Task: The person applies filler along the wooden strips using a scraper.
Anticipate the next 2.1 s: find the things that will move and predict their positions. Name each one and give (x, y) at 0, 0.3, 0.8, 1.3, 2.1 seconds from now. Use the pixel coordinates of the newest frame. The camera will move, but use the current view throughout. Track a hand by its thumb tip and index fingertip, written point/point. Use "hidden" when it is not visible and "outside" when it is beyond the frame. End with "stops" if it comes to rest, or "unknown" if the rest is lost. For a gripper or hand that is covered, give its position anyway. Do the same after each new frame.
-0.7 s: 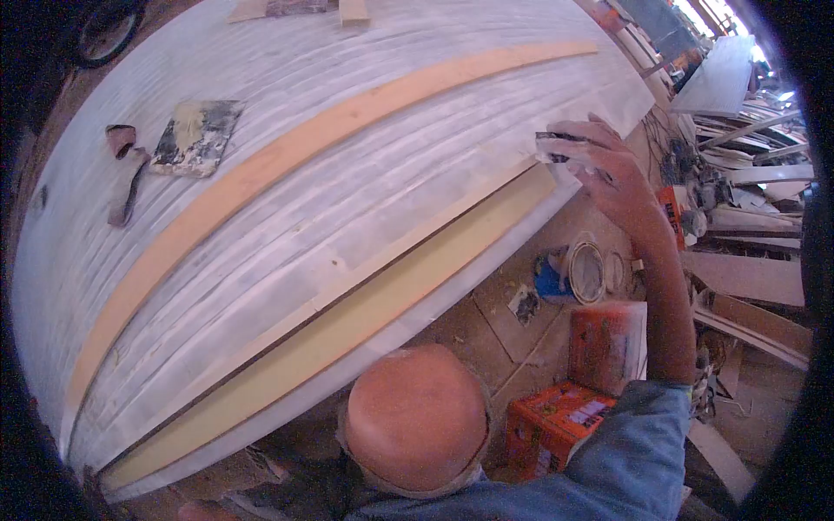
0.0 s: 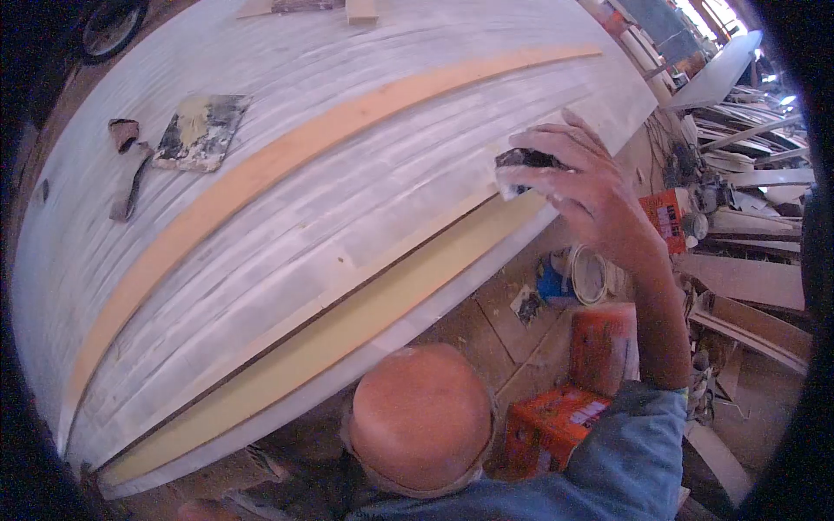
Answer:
black filler-smeared scraper: (520, 171) (544, 156) (598, 127) (571, 139) (633, 152)
left hand: (92, 464)/(87, 461) (90, 459)/(85, 455) (88, 454)/(82, 449) (87, 451)/(81, 444) (88, 451)/(80, 440)
right hand: (561, 182)/(523, 162) (572, 175)/(539, 160) (605, 150)/(586, 129) (586, 156)/(562, 135) (636, 168)/(631, 139)

